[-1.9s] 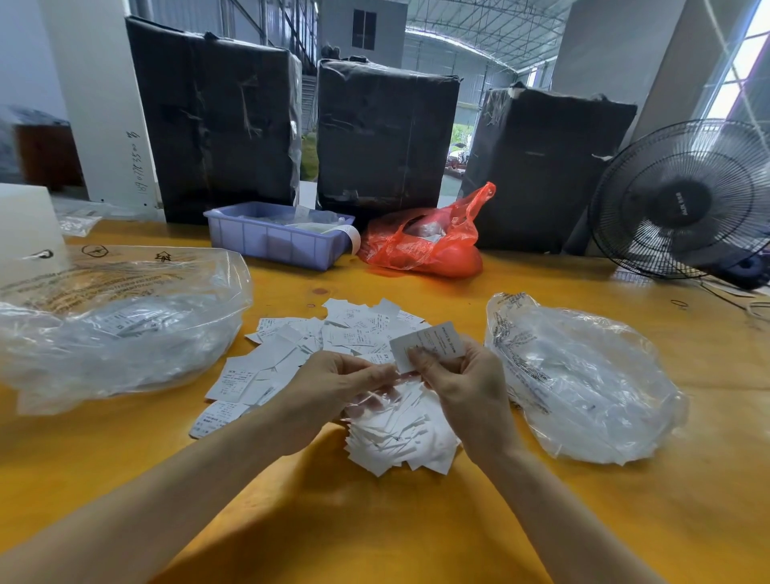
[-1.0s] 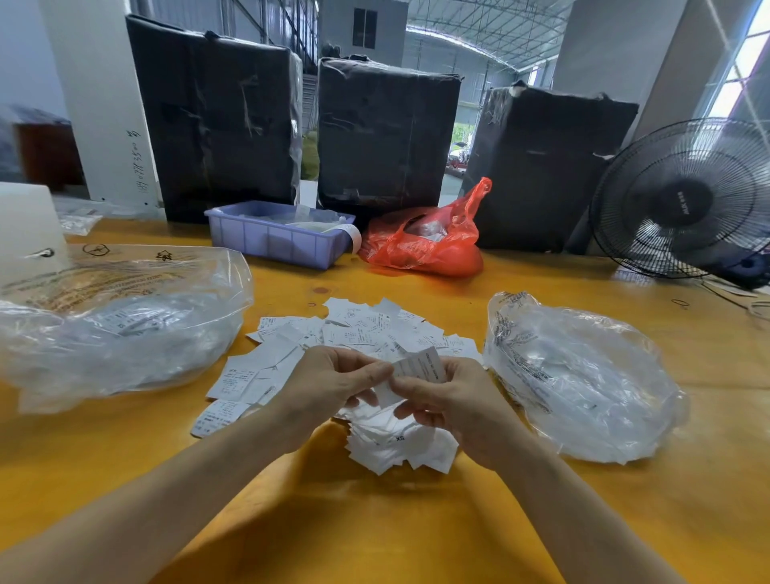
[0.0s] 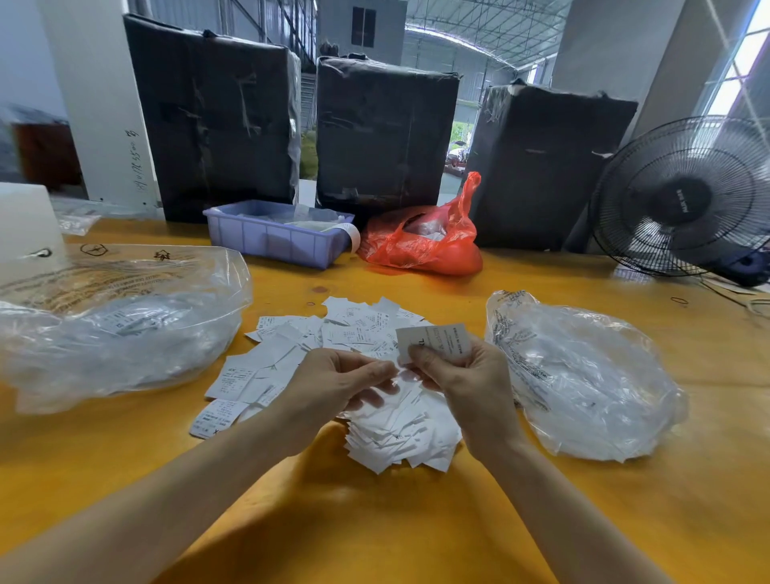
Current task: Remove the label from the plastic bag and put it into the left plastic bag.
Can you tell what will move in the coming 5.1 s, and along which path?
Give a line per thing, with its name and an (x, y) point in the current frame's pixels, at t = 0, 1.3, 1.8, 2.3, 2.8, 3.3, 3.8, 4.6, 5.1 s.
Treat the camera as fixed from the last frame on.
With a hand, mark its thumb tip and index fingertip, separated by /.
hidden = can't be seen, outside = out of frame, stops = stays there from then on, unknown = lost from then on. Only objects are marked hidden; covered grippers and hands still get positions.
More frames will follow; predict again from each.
white printed label: (433, 342) (431, 344) (431, 345) (427, 343) (416, 365) (418, 367) (417, 370) (402, 365) (378, 374)
left hand: (395, 364)/(398, 373) (391, 360)/(394, 367) (394, 362)/(396, 371) (395, 360)/(401, 371) (382, 350)/(388, 356) (389, 366)/(387, 354) (386, 364)/(386, 348) (387, 366)/(389, 360) (381, 353)/(385, 358)
right hand: (411, 348)/(411, 342) (405, 350)/(410, 346) (405, 351)/(410, 347) (406, 348)/(409, 344) (391, 377)/(389, 367) (394, 376)/(395, 376) (393, 380)/(396, 375) (394, 373)/(405, 354) (401, 360)/(406, 352)

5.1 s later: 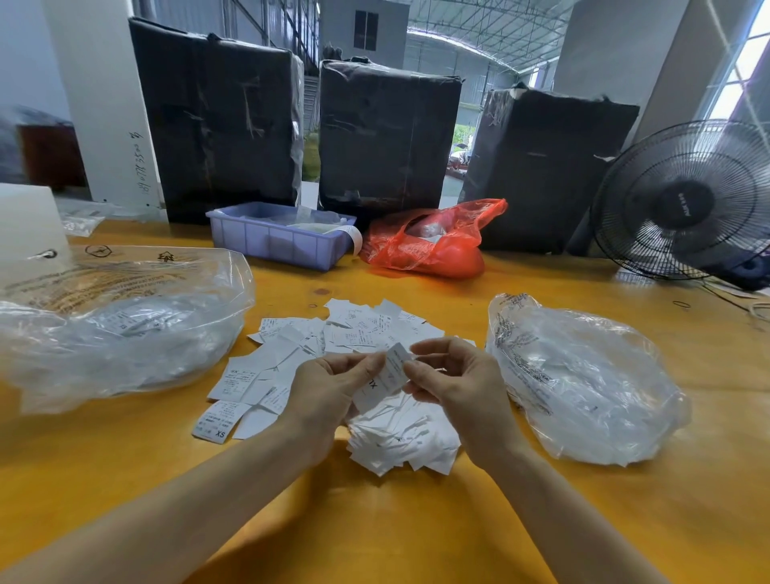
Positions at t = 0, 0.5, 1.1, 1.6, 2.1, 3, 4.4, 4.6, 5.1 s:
white printed label: (381, 377) (371, 383) (378, 358) (129, 313) (132, 319) stops
small clear plastic sleeve: (378, 382) (371, 383) (378, 358) (129, 313) (132, 319) stops
small clear plastic sleeve: hidden hidden hidden hidden hidden (467, 321) (399, 374) (381, 369) (400, 365)
left hand: (383, 355)/(387, 360) (383, 347)/(387, 351) (373, 358)/(371, 364) (97, 310)/(98, 310) (318, 320)/(321, 309) (419, 380)/(411, 372) (403, 358)/(412, 356) (379, 343)/(386, 350) (409, 396)/(401, 352)
right hand: (404, 363)/(409, 354) (390, 371)/(394, 352) (422, 354)/(421, 349) (508, 324)/(503, 313) (559, 373)/(560, 379) (479, 319)/(467, 324) (394, 369)/(401, 382) (385, 381)/(384, 382) (400, 370)/(403, 386)

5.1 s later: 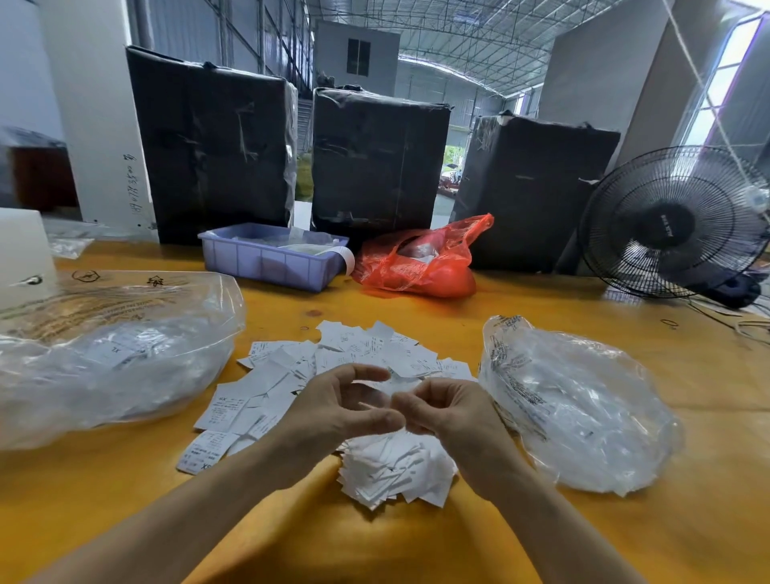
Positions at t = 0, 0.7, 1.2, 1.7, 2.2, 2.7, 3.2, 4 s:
white printed label: hidden (365, 414) (365, 414) (426, 431) (406, 379) (417, 371) (409, 378) (408, 381)
small clear plastic sleeve: (392, 393) (356, 390) (341, 379) (364, 389) (379, 410) stops
left hand: (401, 425)/(393, 378) (363, 395)/(348, 389) (342, 368)/(327, 369) (363, 381)/(363, 386) (387, 395)/(390, 403) (386, 403)/(393, 403) (390, 408)/(387, 408) (391, 414)/(384, 412)
right hand: (392, 398)/(395, 414) (393, 408)/(403, 407) (346, 420)/(372, 364) (423, 409)/(420, 409) (411, 374)/(415, 372) (410, 379)/(417, 362) (402, 383)/(407, 379) (401, 384)/(405, 384)

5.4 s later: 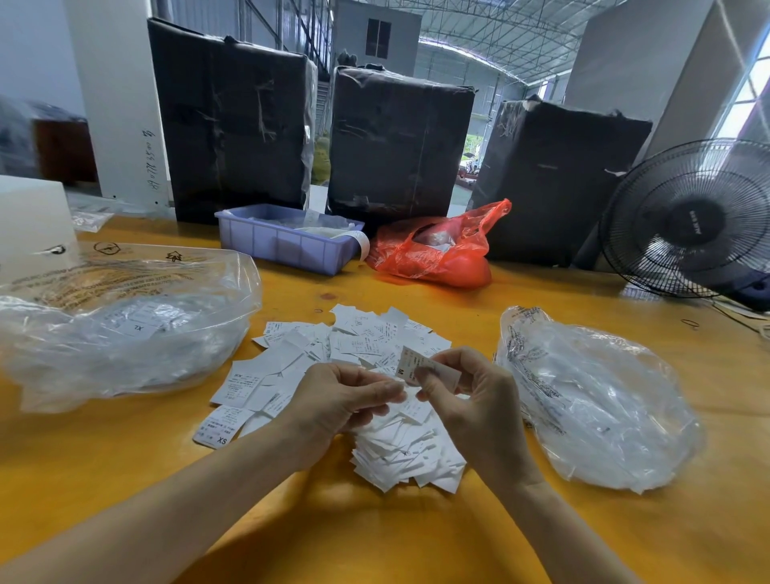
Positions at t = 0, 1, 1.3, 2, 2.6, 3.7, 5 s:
white printed label: (428, 370) (424, 378) (417, 388) (429, 381) (431, 374) (430, 375) (401, 373)
small clear plastic sleeve: (396, 394) (394, 389) (390, 389) (388, 389) (388, 398) (390, 392) (393, 377)
left hand: (404, 392)/(403, 395) (403, 385)/(406, 387) (398, 382)/(400, 387) (396, 377)/(400, 394) (395, 380)/(404, 391) (397, 374)/(406, 393) (391, 361)/(396, 367)
right hand: (416, 373)/(420, 372) (416, 379)/(418, 381) (408, 389)/(409, 390) (422, 382)/(431, 380) (420, 374)/(424, 356) (420, 375)/(424, 358) (386, 401)/(409, 343)

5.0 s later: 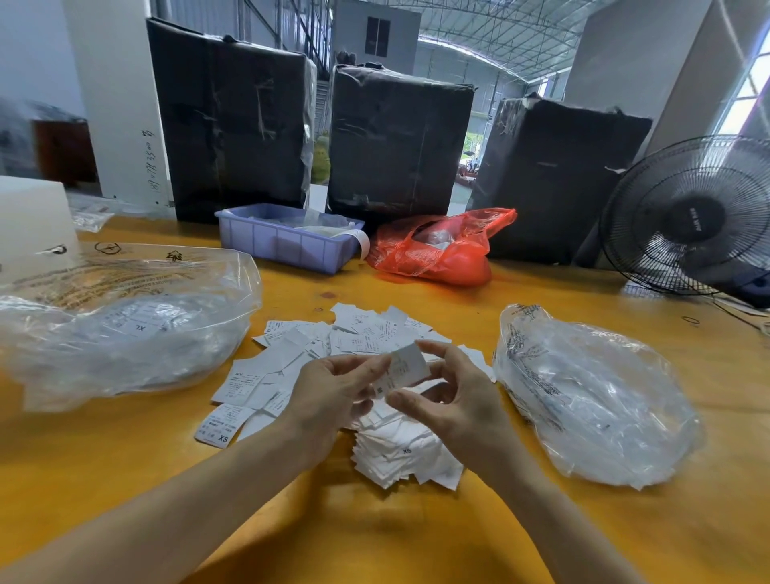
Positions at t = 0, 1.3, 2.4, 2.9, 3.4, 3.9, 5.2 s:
white printed label: (401, 370) (394, 409) (331, 338) (143, 316) stops
small clear plastic sleeve: (392, 374) (394, 409) (331, 338) (143, 316) stops
small clear plastic sleeve: hidden hidden hidden hidden (474, 359) (411, 378) (395, 386)
left hand: (391, 359)/(396, 365) (401, 377)/(406, 385) (333, 321)/(339, 331) (128, 244)/(125, 251) (361, 280)/(350, 288) (404, 340)/(430, 386) (405, 358)/(398, 370)
right hand: (386, 399)/(409, 341) (406, 384)/(407, 385) (563, 384)/(558, 391) (592, 397)/(583, 402) (489, 344)/(486, 323) (434, 364)/(430, 341) (399, 398)/(397, 393)

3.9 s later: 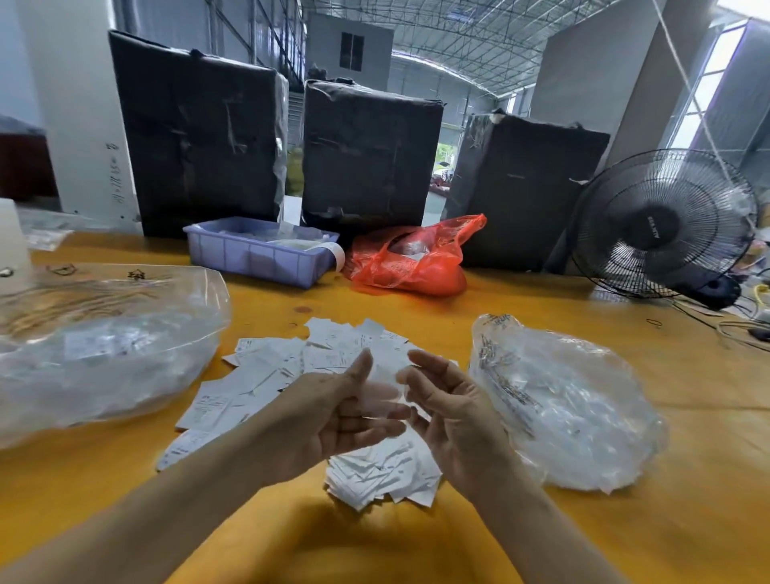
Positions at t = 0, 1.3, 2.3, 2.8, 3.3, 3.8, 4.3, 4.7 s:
white printed label: (427, 411) (427, 411) (427, 411) (427, 411) (383, 410) (405, 378) (430, 367) (422, 372)
small clear plastic sleeve: (383, 395) (368, 404) (382, 404) (338, 373) (342, 388) (361, 400) (370, 408) (371, 411)
left hand: (375, 357)/(403, 402) (376, 375)/(372, 386) (384, 405)/(382, 402) (338, 357)/(339, 362) (342, 377)/(344, 388) (368, 389)/(364, 399) (383, 399)/(381, 403) (384, 401)/(383, 410)
right hand: (405, 379)/(402, 356) (371, 416)/(370, 410) (385, 396)/(389, 397) (415, 393)/(411, 387) (385, 419)/(395, 387) (412, 395)/(411, 388) (413, 376)/(417, 365) (407, 375)/(410, 364)

